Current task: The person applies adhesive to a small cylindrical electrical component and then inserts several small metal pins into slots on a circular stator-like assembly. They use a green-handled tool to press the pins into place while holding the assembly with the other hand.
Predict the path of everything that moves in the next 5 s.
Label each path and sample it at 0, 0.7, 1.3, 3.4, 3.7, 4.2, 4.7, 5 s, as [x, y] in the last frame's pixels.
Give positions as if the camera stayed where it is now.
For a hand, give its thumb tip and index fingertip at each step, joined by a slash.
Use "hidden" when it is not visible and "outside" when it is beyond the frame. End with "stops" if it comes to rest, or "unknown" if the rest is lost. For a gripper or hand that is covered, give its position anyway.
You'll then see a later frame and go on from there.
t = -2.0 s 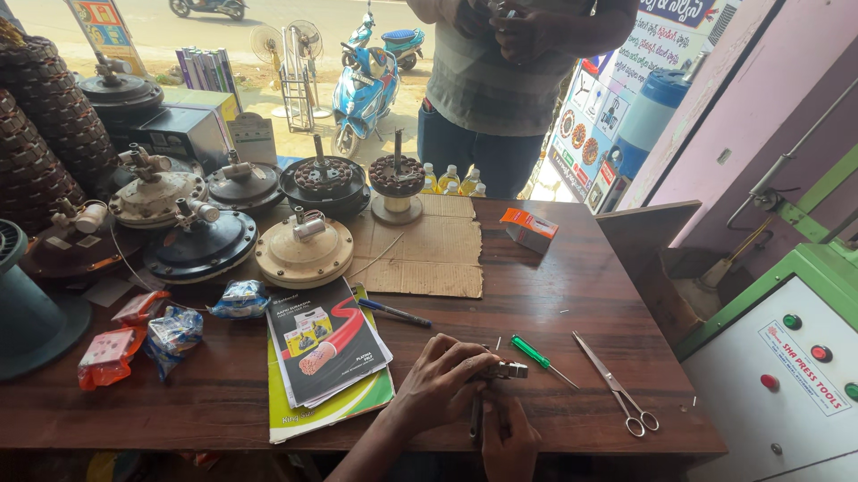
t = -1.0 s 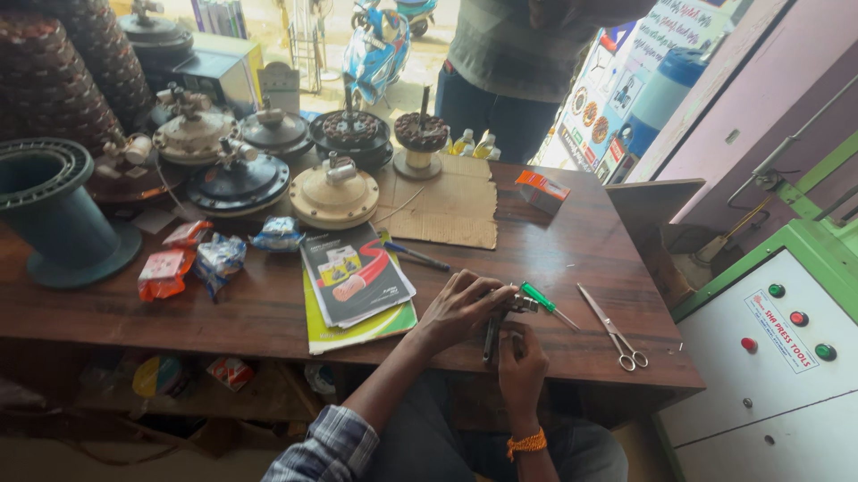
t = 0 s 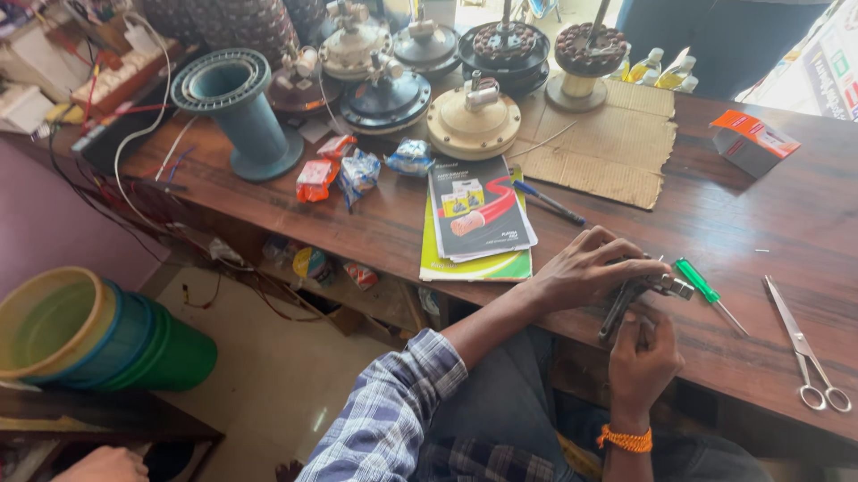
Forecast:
copper-wound stator with shaft: [643, 285] [637, 280] [638, 281] [639, 267] stops
left hand: [627, 288]/[667, 267] [618, 280]/[657, 261] [617, 280]/[660, 262] [611, 371]/[644, 376] [608, 326]/[646, 314] [572, 68]/[564, 55] [601, 83]/outside [567, 77]/outside
right hand: [631, 313]/[636, 309] [622, 310]/[624, 309] [626, 309]/[634, 300] [616, 320]/[624, 313] [629, 320]/[637, 310] [629, 322]/[634, 316] [622, 343]/[630, 337] [620, 334]/[626, 327]

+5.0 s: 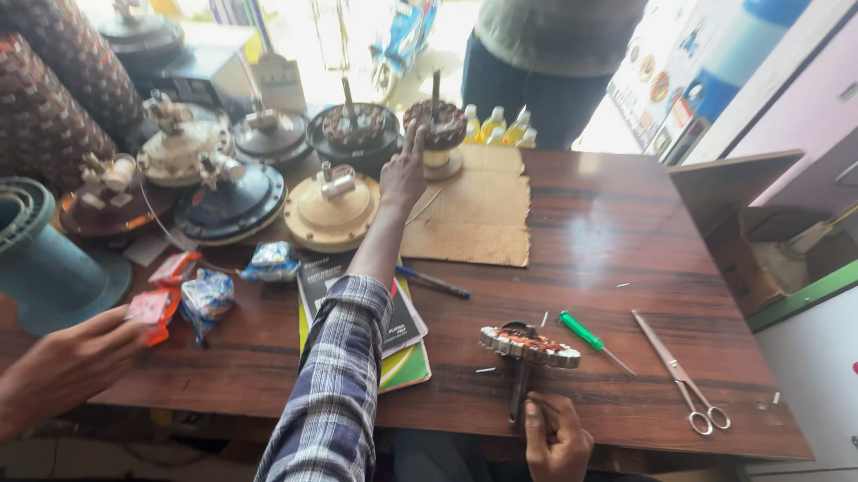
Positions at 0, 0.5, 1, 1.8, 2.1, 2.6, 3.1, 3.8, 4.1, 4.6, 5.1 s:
copper-wound stator with shaft: [528, 349] [528, 349] [528, 349] [528, 349] [526, 348] [529, 332] [529, 336] [531, 340] [533, 338] [530, 338] [525, 339]
left hand: [418, 160]/[430, 88] [460, 265]/[485, 236] [491, 396]/[524, 362] [484, 391]/[498, 363] [513, 403]/[518, 338] [533, 382]/[518, 329] [490, 379]/[539, 354] [504, 351]/[545, 338] [504, 354]/[534, 342] [499, 361]/[530, 348] [527, 361]/[521, 350]
right hand: [532, 400]/[535, 391] [521, 389]/[523, 381] [526, 386]/[530, 374] [521, 379]/[524, 368] [527, 379]/[530, 369] [531, 379]/[534, 368] [529, 379]/[533, 369] [529, 379]/[529, 371] [525, 380]/[528, 372] [540, 388]/[541, 382] [551, 369]/[550, 360]

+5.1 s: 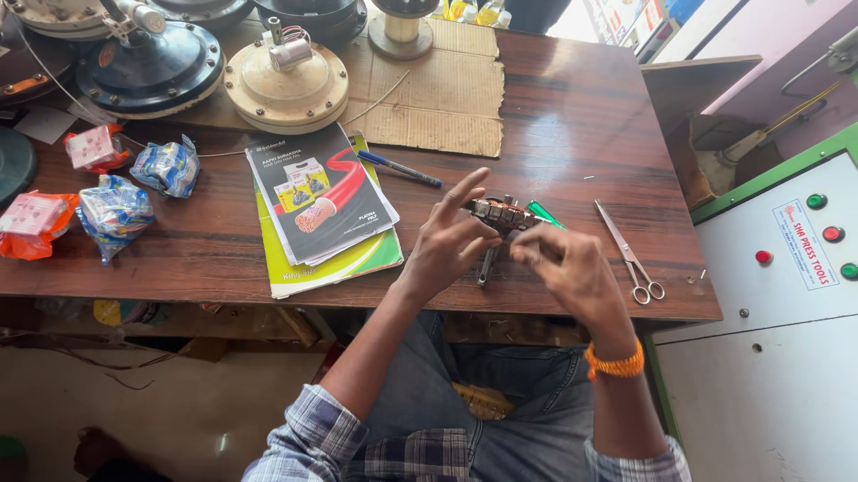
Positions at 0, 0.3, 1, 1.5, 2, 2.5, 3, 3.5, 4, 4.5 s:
left hand: [494, 245]/[490, 235] [498, 227]/[490, 226] [503, 237]/[507, 200] [495, 238]/[509, 205] [497, 237]/[513, 206] [503, 236]/[516, 205] [496, 238]/[524, 207] [480, 244]/[511, 235] [493, 227]/[485, 224] [508, 231]/[499, 215]
right hand: [518, 251]/[516, 243] [522, 199]/[523, 196] [520, 193]/[520, 190] [538, 205]/[536, 206] [532, 228]/[532, 227] [519, 240]/[518, 228] [515, 245]/[513, 237] [514, 256]/[510, 244] [517, 205]/[521, 201] [513, 185]/[514, 184]

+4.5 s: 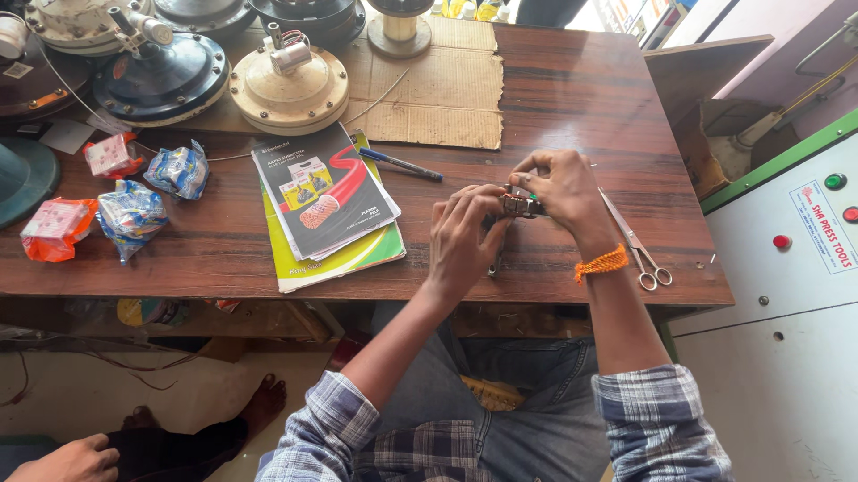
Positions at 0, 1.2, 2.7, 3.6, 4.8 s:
left hand: [511, 221]/[501, 205] [501, 232]/[511, 198] [419, 178]/[434, 190] [432, 182]/[462, 191] [401, 158]/[429, 176]
right hand: [516, 177]/[517, 175] [523, 246]/[520, 241] [597, 374]/[591, 367] [613, 376]/[613, 373] [587, 387]/[593, 372]

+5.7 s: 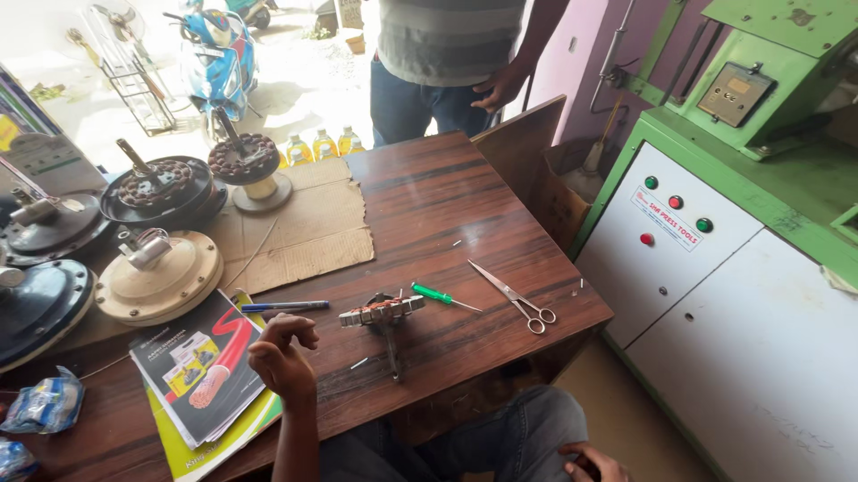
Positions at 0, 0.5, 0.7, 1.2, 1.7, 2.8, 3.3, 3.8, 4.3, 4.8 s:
copper-wound stator with shaft: [382, 312] [382, 312] [382, 312] [382, 312] [397, 316] [401, 312] [392, 315] stops
left hand: [248, 350]/[308, 322] [263, 361]/[316, 335] [277, 364]/[328, 334] [358, 339]/[359, 324] [387, 349]/[407, 329] [400, 326]/[389, 329] [391, 327]/[391, 296] [394, 337]/[393, 303] [393, 335]/[394, 299] [378, 342]/[407, 321]
right hand: [552, 454]/[553, 439] [559, 459]/[557, 445] [581, 475]/[577, 459] [492, 407]/[489, 393] [416, 361]/[417, 344] [394, 286]/[396, 285] [408, 281]/[408, 282] [420, 308]/[421, 309] [418, 328]/[415, 323] [413, 348]/[414, 349]

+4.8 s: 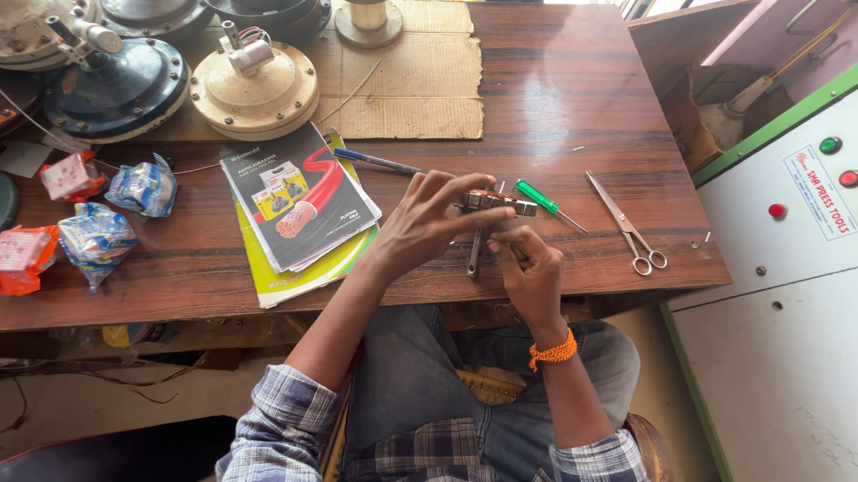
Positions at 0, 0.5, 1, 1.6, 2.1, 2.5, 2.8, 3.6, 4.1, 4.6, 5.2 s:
left hand: [463, 224]/[507, 211] [490, 233]/[479, 228] [486, 216]/[476, 216] [491, 222]/[501, 158] [492, 223]/[504, 189] [490, 237]/[494, 225] [487, 219]/[477, 223] [498, 225]/[502, 181] [491, 223]/[506, 177] [478, 236]/[491, 227] [483, 215]/[481, 225]
right hand: [494, 241]/[496, 242] [513, 230]/[517, 222] [496, 182]/[495, 179] [527, 190]/[527, 186] [501, 226]/[500, 225] [513, 260]/[515, 254] [513, 196]/[514, 191] [525, 181]/[528, 180] [510, 224]/[511, 215] [492, 264]/[493, 258] [495, 177]/[498, 172]

